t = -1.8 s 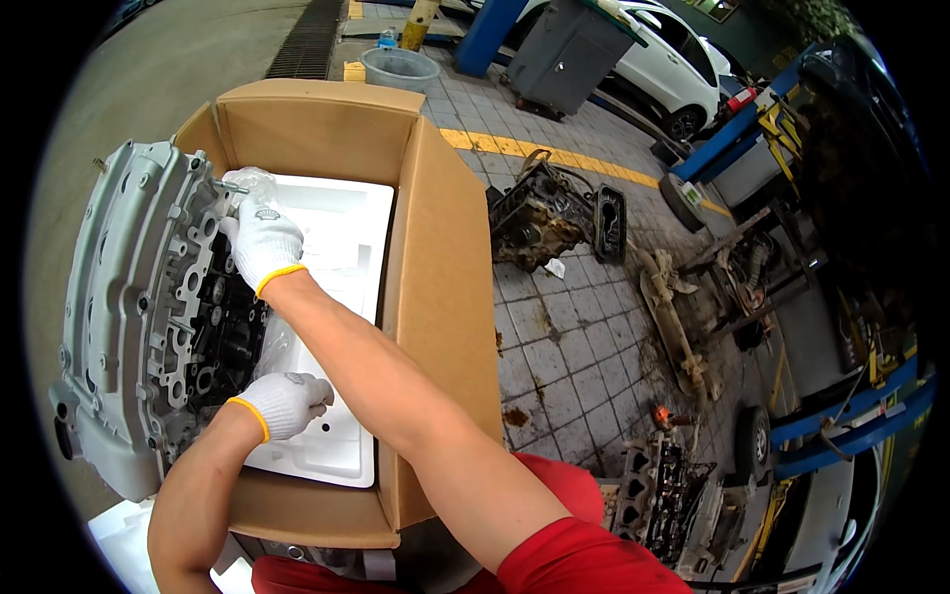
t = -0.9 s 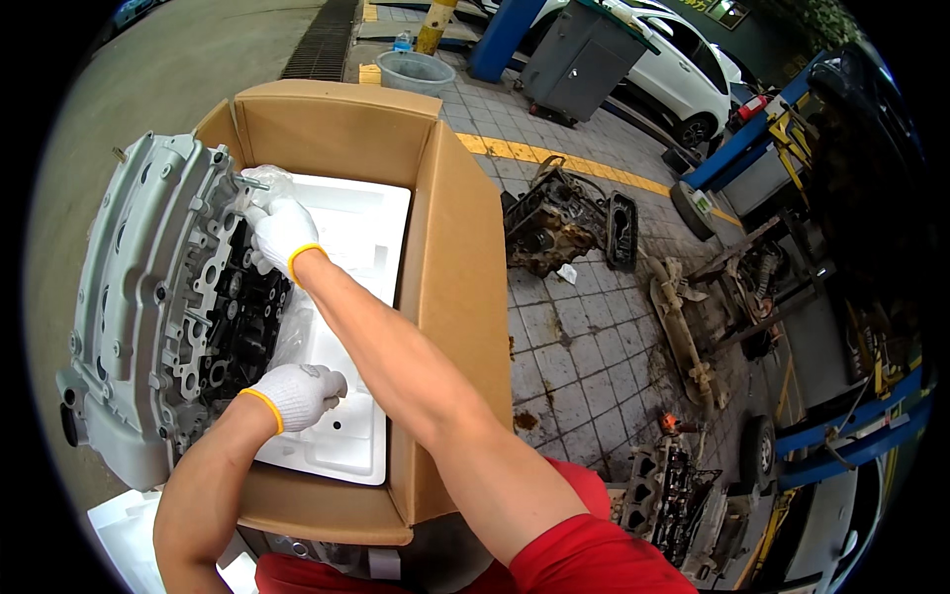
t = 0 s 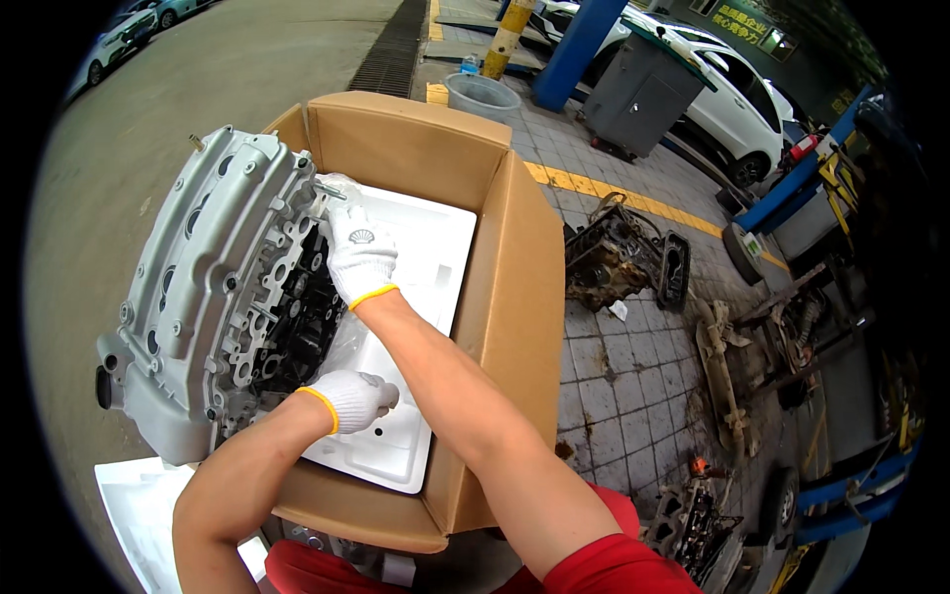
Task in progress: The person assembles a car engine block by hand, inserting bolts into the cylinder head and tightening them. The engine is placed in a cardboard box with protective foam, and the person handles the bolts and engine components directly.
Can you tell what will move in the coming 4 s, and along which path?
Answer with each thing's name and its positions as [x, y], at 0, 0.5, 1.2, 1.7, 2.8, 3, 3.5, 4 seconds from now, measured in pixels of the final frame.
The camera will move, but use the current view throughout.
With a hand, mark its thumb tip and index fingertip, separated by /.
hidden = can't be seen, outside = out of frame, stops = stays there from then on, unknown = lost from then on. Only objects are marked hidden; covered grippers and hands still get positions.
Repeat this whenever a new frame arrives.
left hand: [381, 409]/[382, 406] [384, 410]/[387, 404] [385, 408]/[386, 403] [371, 390]/[371, 386] [271, 413]/[267, 404] [263, 416]/[260, 408] stops
right hand: [328, 224]/[338, 214] [330, 216]/[344, 219] [363, 192]/[349, 227] [321, 210]/[337, 208] [315, 208]/[320, 206] [306, 202]/[307, 205] [305, 196]/[304, 207] [305, 209]/[307, 207]

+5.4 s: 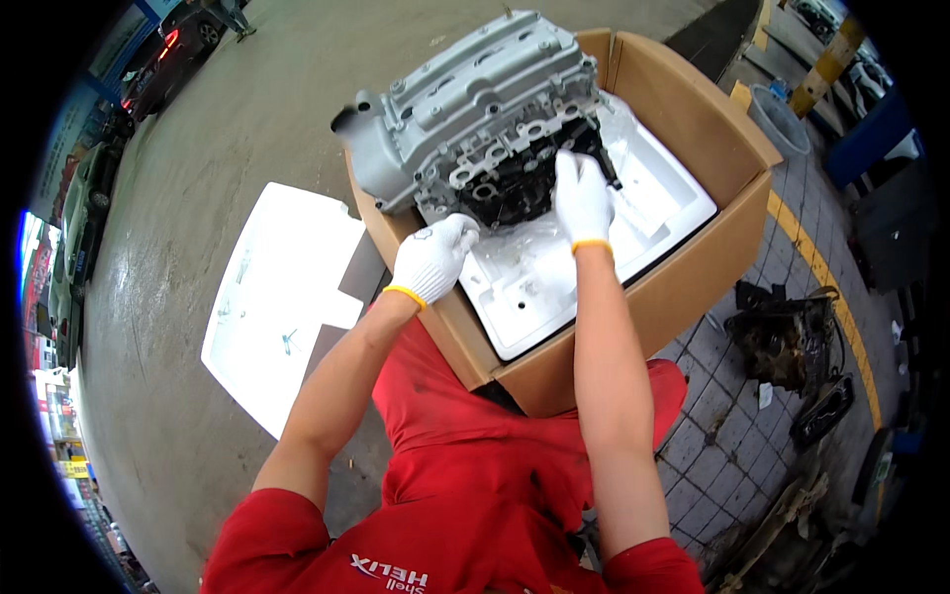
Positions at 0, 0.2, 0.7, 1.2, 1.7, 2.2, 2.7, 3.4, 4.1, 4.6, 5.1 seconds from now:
bunch of silver bolts: hidden hidden [450, 207] [452, 213] [447, 218] [454, 217] [448, 216] [448, 220] [459, 216] [470, 212] [484, 209]
left hand: [472, 237]/[468, 232] [463, 201]/[467, 203] [406, 168]/[463, 167] [452, 183]/[472, 175] [441, 188]/[458, 178] [450, 199]/[460, 181] [442, 182]/[457, 178] [446, 194]/[459, 177] [439, 189]/[464, 181] [460, 172]/[477, 178] [473, 178]/[492, 177]
right hand: [565, 152]/[568, 163] [508, 185]/[515, 181] [464, 218]/[476, 183] [464, 220]/[473, 207] [461, 211]/[468, 205] [482, 199]/[488, 192] [481, 198]/[486, 189] [481, 196]/[488, 190] [479, 201]/[480, 188] [519, 194]/[509, 181] [512, 200]/[510, 179]

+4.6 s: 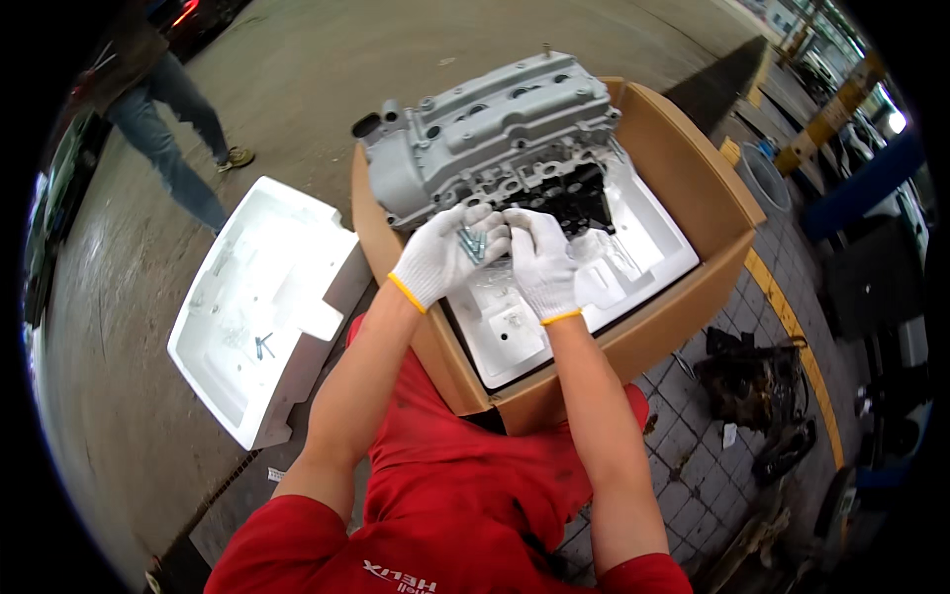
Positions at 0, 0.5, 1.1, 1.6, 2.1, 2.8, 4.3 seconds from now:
bunch of silver bolts: [472, 244] [481, 241] [472, 245] [467, 239] [452, 249] hidden hidden
silver threaded stud: hidden hidden hidden hidden [492, 220] [567, 181] [543, 179]
left hand: [467, 202]/[485, 211] [474, 208]/[492, 210] [466, 212]/[485, 217] [446, 200]/[475, 204] [455, 206]/[471, 213] [463, 233]/[457, 229] [462, 234]/[455, 233]
right hand: [520, 231]/[513, 217] [512, 236]/[513, 215] [475, 262]/[481, 224] [512, 223]/[509, 206] [497, 231]/[504, 204] [571, 188]/[568, 194] [550, 182]/[550, 189]

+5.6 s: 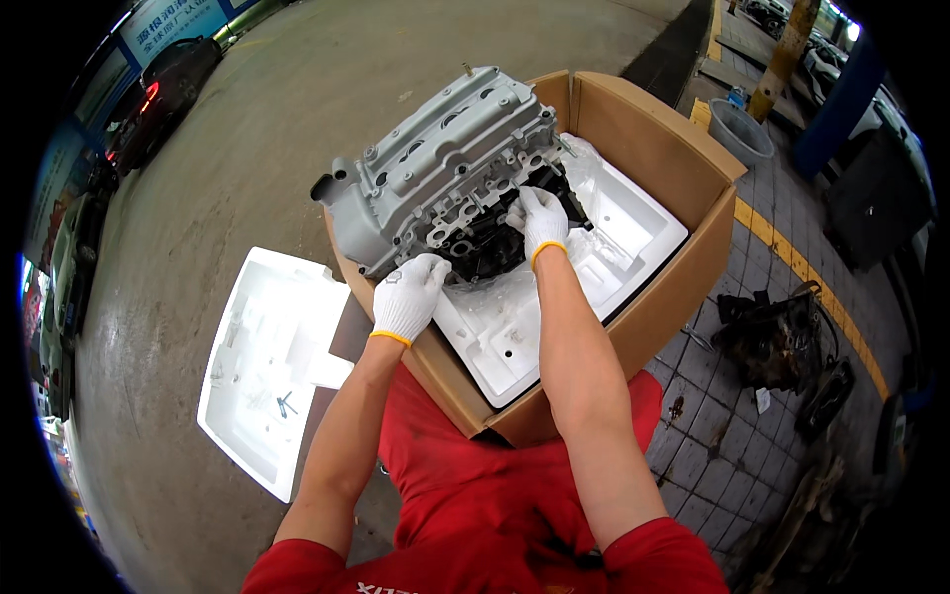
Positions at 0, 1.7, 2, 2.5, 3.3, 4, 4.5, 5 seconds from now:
left hand: [445, 264]/[439, 265] [445, 263]/[439, 264] [445, 263]/[439, 262] [445, 264]/[439, 264] [465, 257]/[460, 263] [468, 252]/[461, 255] [454, 264]/[446, 270] [428, 265]/[426, 263]
right hand: [523, 184]/[523, 189] [523, 190]/[525, 190] [521, 191]/[524, 193] [526, 187]/[521, 199] [549, 175]/[547, 179] [559, 167]/[577, 161] [535, 183]/[523, 197] [512, 186]/[514, 198]

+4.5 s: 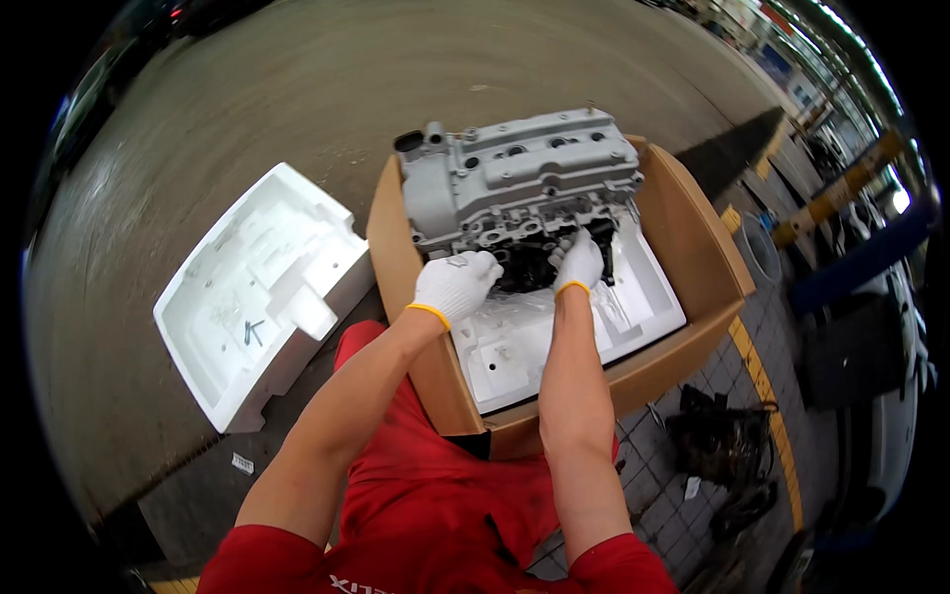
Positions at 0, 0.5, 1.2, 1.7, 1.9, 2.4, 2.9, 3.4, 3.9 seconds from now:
left hand: [497, 271]/[484, 273] [474, 261]/[469, 258] [479, 259]/[472, 255] [487, 272]/[484, 267] [485, 269]/[477, 267] [494, 273]/[484, 271] [494, 270]/[484, 270] [494, 266]/[491, 265] [487, 270]/[485, 218]
right hand: [585, 229]/[569, 236] [567, 223]/[561, 233] [576, 224]/[566, 236] [575, 227]/[571, 240] [577, 226]/[568, 239] [581, 226]/[569, 238] [581, 223]/[567, 237] [577, 220]/[560, 236] [478, 264]/[475, 262]

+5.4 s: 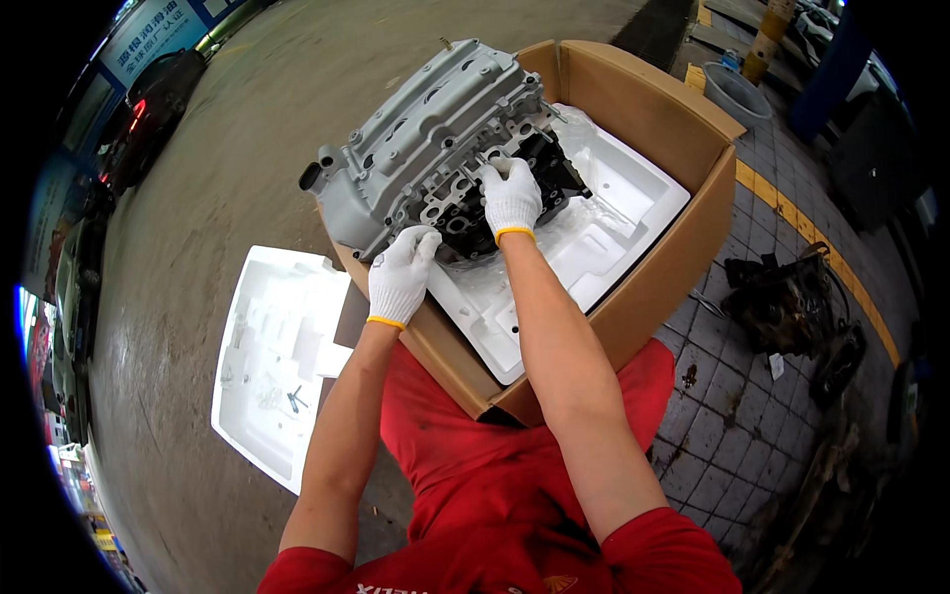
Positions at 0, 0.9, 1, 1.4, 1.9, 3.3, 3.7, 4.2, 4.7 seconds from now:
left hand: [434, 235]/[432, 233] [434, 236]/[431, 232] [435, 234]/[432, 232] [434, 234]/[431, 231] [412, 230]/[413, 225] [435, 237]/[428, 233] [438, 236]/[435, 232] [435, 237]/[433, 234] [421, 223]/[427, 233]

